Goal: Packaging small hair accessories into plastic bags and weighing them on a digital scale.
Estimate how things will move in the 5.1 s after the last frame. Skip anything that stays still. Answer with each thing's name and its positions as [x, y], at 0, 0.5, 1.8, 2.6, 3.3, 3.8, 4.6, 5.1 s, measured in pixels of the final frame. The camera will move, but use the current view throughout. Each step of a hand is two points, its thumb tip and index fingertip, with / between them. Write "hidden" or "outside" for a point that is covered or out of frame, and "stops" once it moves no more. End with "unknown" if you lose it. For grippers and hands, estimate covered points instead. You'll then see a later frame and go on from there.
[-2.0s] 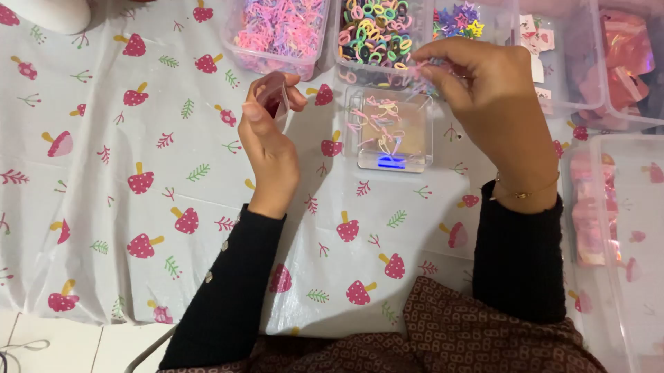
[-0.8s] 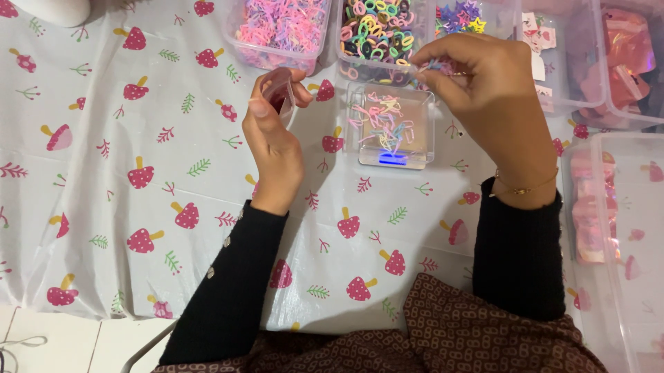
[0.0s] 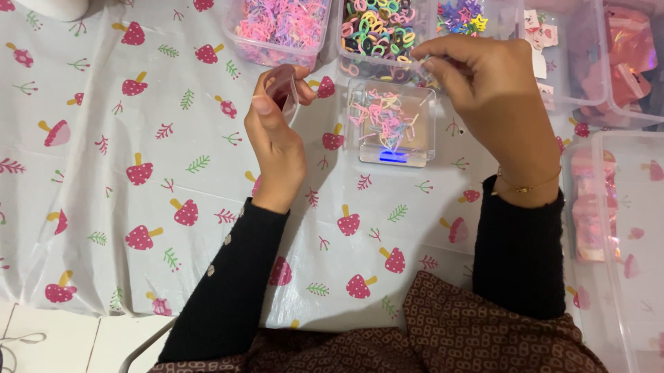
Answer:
small pink plastic pouch: [282, 93] [283, 93] [284, 93] [283, 89] [273, 87] [289, 91] [289, 95] [296, 99]
left hand: [255, 101]/[307, 72] [258, 101]/[309, 74] [258, 103]/[309, 74] [254, 104]/[310, 70] [244, 97]/[301, 69] [263, 101]/[314, 77] [262, 105]/[313, 78] [269, 106]/[319, 82]
right hand: [434, 66]/[420, 52] [425, 67]/[419, 54] [426, 64]/[418, 53] [393, 41]/[387, 29] [423, 68]/[435, 60] [440, 110]/[450, 102] [421, 102]/[412, 94] [435, 95]/[432, 84]

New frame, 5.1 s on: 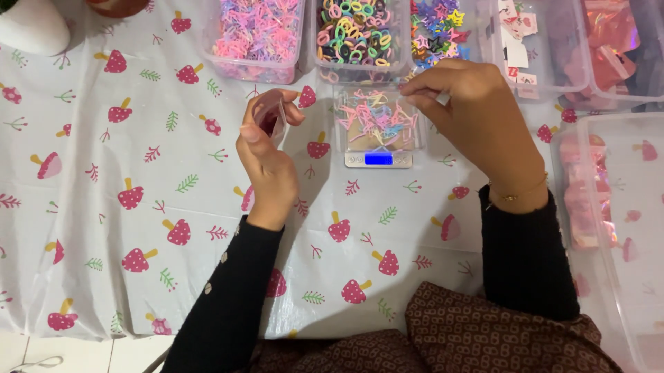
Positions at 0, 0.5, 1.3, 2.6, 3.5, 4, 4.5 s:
right hand: [411, 99]/[407, 88] [409, 101]/[403, 89] [389, 119]/[378, 106] [411, 95]/[396, 87] [407, 102]/[400, 90] [397, 122]/[385, 112] [401, 117]/[389, 110]

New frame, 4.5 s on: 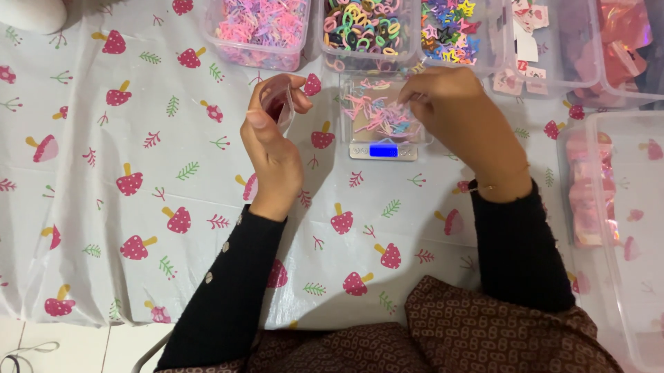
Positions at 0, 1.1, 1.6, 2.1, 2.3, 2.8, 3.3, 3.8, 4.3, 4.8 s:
small pink plastic pouch: [277, 103] [277, 104] [278, 105] [279, 104] [278, 103] [277, 104] [272, 103] [249, 92] [252, 98] [276, 102]
left hand: [250, 114]/[304, 83] [249, 116]/[304, 85] [250, 117]/[305, 85] [251, 116]/[305, 84] [249, 116]/[304, 83] [249, 117]/[304, 83] [242, 119]/[298, 81] [223, 106]/[272, 73] [222, 112]/[275, 77] [251, 115]/[299, 84]
right hand: [413, 108]/[402, 99] [425, 95]/[413, 86] [423, 90]/[412, 84] [413, 143]/[403, 125] [415, 148]/[400, 140] [409, 98]/[400, 93] [388, 71]/[382, 66] [272, 22]/[275, 20] [368, 2]/outside [424, 69]/[422, 54]

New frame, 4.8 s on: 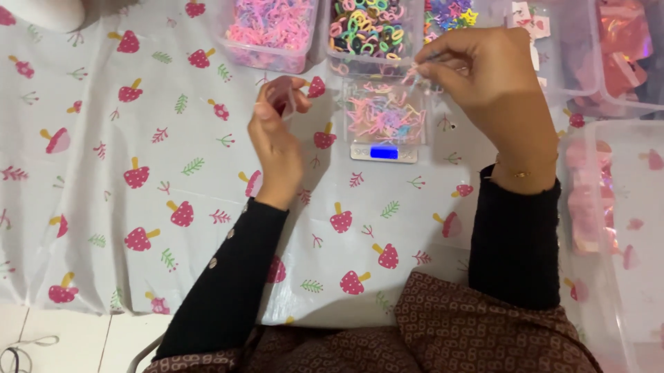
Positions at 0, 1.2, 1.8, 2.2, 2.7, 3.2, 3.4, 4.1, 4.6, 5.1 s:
right hand: [423, 71]/[422, 57] outside [395, 117]/[385, 110] [397, 101]/[395, 89] [407, 98]/[403, 80] [395, 125]/[388, 113] [398, 121]/[391, 116] [400, 110]/[393, 99] [404, 107]/[395, 97] [296, 1]/[304, 4]

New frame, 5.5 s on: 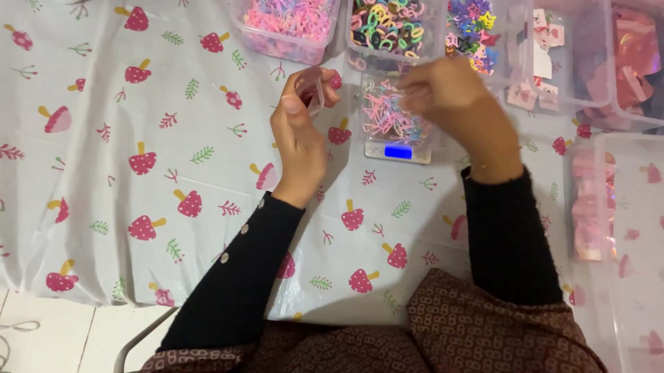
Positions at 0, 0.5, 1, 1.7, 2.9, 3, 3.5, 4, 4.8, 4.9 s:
small pink plastic pouch: [310, 91] [304, 88] [307, 88] [296, 87] [264, 82] [267, 84] [278, 85] [283, 88] stops
left hand: [287, 99]/[331, 76] [282, 98]/[327, 75] [284, 96]/[327, 72] [270, 99]/[319, 69] [235, 99]/[289, 61] [238, 99]/[292, 64] [250, 96]/[303, 64] [253, 98]/[301, 67] stops
right hand: [411, 107]/[398, 83] [412, 103]/[405, 89] [432, 89]/[429, 82] outside [344, 29]/[352, 30] outside [402, 114]/[388, 112] [436, 97]/[430, 89] [439, 91]/[431, 82] [437, 81]/[429, 71]

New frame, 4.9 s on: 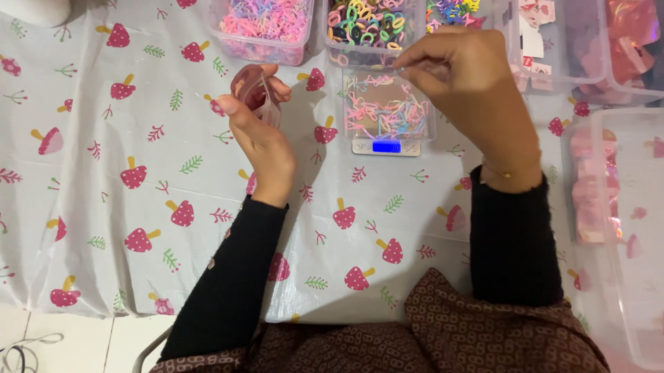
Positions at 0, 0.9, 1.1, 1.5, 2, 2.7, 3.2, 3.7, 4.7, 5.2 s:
small pink plastic pouch: [255, 93] [242, 87] [251, 86] [340, 57] [395, 56] [404, 67] [381, 78] [373, 88] [302, 32] [306, 32]
bunch of pastel rubber bands: [386, 115] [386, 115] [386, 115] [391, 94] [408, 55] hidden hidden hidden hidden hidden
left hand: [223, 103]/[276, 71] [208, 99]/[270, 69] [218, 98]/[277, 69] [313, 41]/[369, 50] [395, 16]/[435, 64] [391, 34]/[430, 58] [353, 57]/[405, 80] [351, 56]/[405, 77] [263, 31]/[334, 22] [269, 35]/[341, 25]
right hand: [409, 74]/[400, 65] [384, 66]/[387, 56] [392, 115]/[396, 95] [409, 93]/[400, 85] [406, 41]/[401, 28] [423, 67]/[399, 52] [400, 68]/[390, 52] [375, 112]/[374, 106] [365, 101]/[365, 88] [359, 103]/[350, 92]

